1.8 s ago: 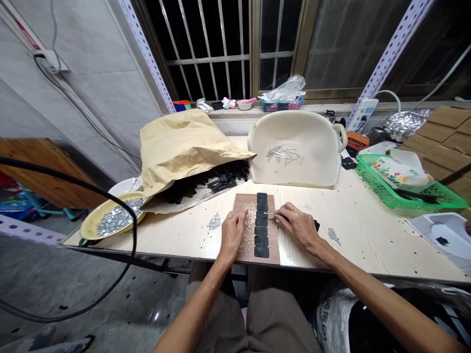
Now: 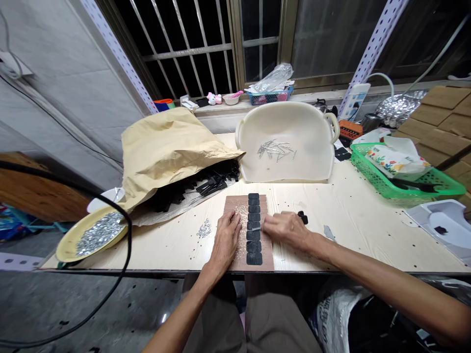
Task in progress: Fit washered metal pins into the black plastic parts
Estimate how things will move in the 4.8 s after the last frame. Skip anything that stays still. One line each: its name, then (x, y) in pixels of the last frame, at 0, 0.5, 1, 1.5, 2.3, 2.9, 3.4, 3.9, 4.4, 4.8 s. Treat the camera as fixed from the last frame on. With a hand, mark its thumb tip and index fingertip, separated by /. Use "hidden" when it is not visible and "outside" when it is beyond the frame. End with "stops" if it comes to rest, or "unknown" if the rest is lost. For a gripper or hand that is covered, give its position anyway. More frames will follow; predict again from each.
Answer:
black plastic part with metal pin: (283, 223) (281, 223) (280, 204) (279, 212) (282, 214) hidden hidden hidden hidden hidden
black plastic part with metal pin: hidden hidden hidden hidden hidden hidden (193, 190) (248, 213) (287, 225) (291, 238)
left hand: (241, 224)/(243, 215) (239, 223)/(242, 214) (238, 222)/(242, 214) (239, 223)/(242, 214) (238, 223)/(242, 217) (193, 198)/(197, 194) (192, 191)/(194, 189) (236, 211)/(240, 205) (195, 222)/(201, 218) (202, 224)/(210, 224)
right hand: (268, 223)/(269, 229) (265, 221)/(267, 228) (264, 206)/(266, 214) (262, 210)/(264, 219) (266, 214)/(267, 217) unknown

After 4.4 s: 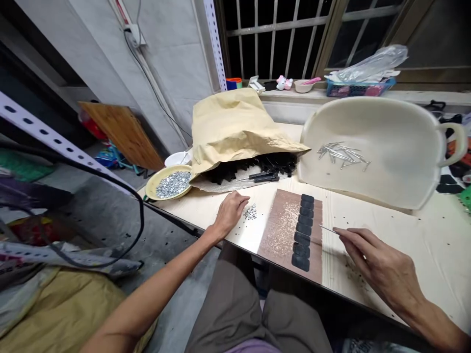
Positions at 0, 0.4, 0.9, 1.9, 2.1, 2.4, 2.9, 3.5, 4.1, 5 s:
black plastic part with metal pin: (357, 243) (361, 259) (339, 254) (328, 250) (325, 255) (336, 281) (347, 286) (352, 273) (365, 286) (280, 218)
left hand: (248, 202)/(252, 200) (253, 206)/(258, 208) (257, 205)/(256, 206) (298, 234)/(288, 231) (299, 240)/(290, 235) (304, 265)/(298, 252) (315, 265)/(309, 262) (312, 245)/(303, 251) (327, 254)/(315, 262) (251, 202)/(248, 213)
right hand: (346, 245)/(336, 232) (349, 258)/(338, 242) (330, 245)/(318, 232) unknown

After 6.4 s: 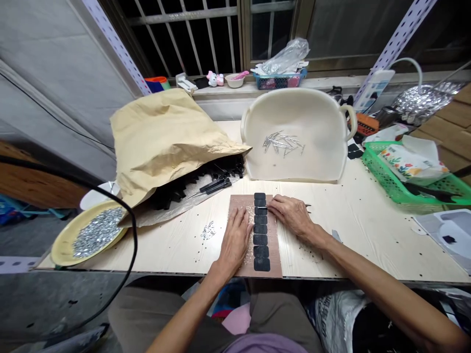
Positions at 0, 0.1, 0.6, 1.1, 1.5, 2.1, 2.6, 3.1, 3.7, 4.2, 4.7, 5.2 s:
black plastic part with metal pin: (287, 208) (287, 206) (286, 231) (286, 203) (286, 218) (288, 204) (349, 235) hidden hidden hidden hidden hidden
black plastic part with metal pin: (218, 187) (218, 187) (218, 187) (218, 187) (218, 187) (218, 187) (218, 187) (218, 187) (214, 190) (219, 189) (249, 222) (256, 225)
left hand: (252, 224)/(252, 210) (251, 224)/(250, 210) (248, 222)/(248, 208) (246, 220)/(247, 208) (247, 221)/(247, 208) (247, 221)/(247, 209) (246, 221)/(248, 210) (243, 227)/(247, 215) (197, 234)/(202, 228) (204, 232)/(206, 230) (205, 225)/(207, 226) (219, 219)/(221, 219)
right hand: (270, 206)/(270, 208) (270, 208)/(269, 210) (271, 225)/(266, 228) (272, 211)/(269, 214) (271, 214)/(268, 219) (271, 209)/(270, 212) (328, 244)/(319, 242) (276, 232)/(266, 228) (199, 191)/(199, 192) (210, 191)/(200, 188) (232, 225)/(224, 220) (239, 226)/(230, 221)

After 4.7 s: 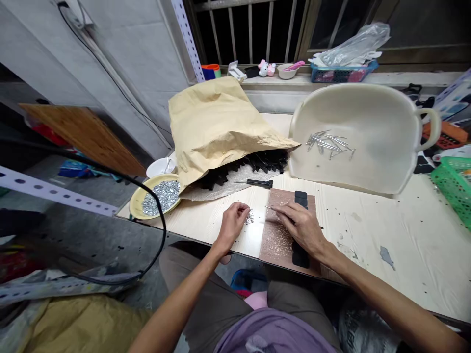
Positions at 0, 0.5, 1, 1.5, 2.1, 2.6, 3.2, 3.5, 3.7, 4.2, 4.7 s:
black plastic part with metal pin: (293, 216) (302, 220) (311, 225) (322, 227) (331, 229) (337, 244) (339, 249) (333, 239) (328, 230) (330, 227) (336, 229)
left hand: (250, 210)/(250, 211) (272, 207)/(270, 207) (282, 211)/(279, 207) (293, 210)/(288, 213) (304, 209)/(298, 215) (315, 222)/(306, 229) (315, 229)/(306, 233) (308, 220)/(300, 228) (303, 213)/(297, 221) (304, 211)/(296, 218) (307, 211)/(300, 218)
right hand: (280, 215)/(271, 208) (287, 217)/(278, 210) (295, 219)/(289, 215) (304, 218)/(301, 218) (313, 219)/(307, 218) (321, 233)/(314, 230) (320, 238)/(316, 237) (314, 227)/(310, 228) (310, 223)/(304, 219) (310, 219)/(305, 217) (315, 219)/(310, 219)

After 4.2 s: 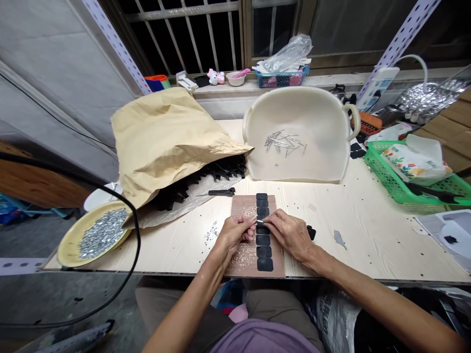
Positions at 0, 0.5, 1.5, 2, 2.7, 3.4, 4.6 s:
black plastic part with metal pin: (288, 227) (295, 227) (291, 209) (291, 220) (287, 215) (288, 206) outside
left hand: (260, 217)/(255, 226) (263, 217)/(259, 225) (254, 217)/(257, 206) (253, 217)/(255, 205) (251, 217)/(254, 206) (252, 217)/(254, 207) (383, 350)/(352, 325)
right hand: (267, 224)/(264, 223) (271, 223)/(269, 223) (272, 212)/(273, 214) (272, 217)/(272, 222) (269, 214)/(269, 218) (268, 208)/(268, 212) outside

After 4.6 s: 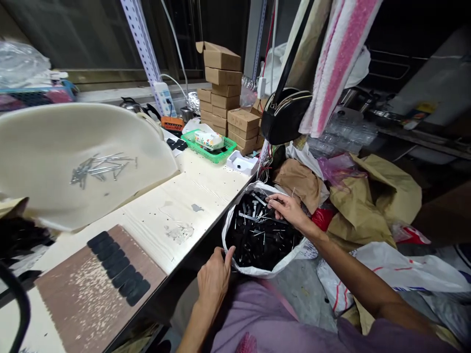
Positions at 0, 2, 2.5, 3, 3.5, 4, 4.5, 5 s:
black plastic part with metal pin: outside outside outside outside outside outside (118, 288) hidden
right hand: (272, 200)/(267, 200) (269, 209)/(279, 200) unknown

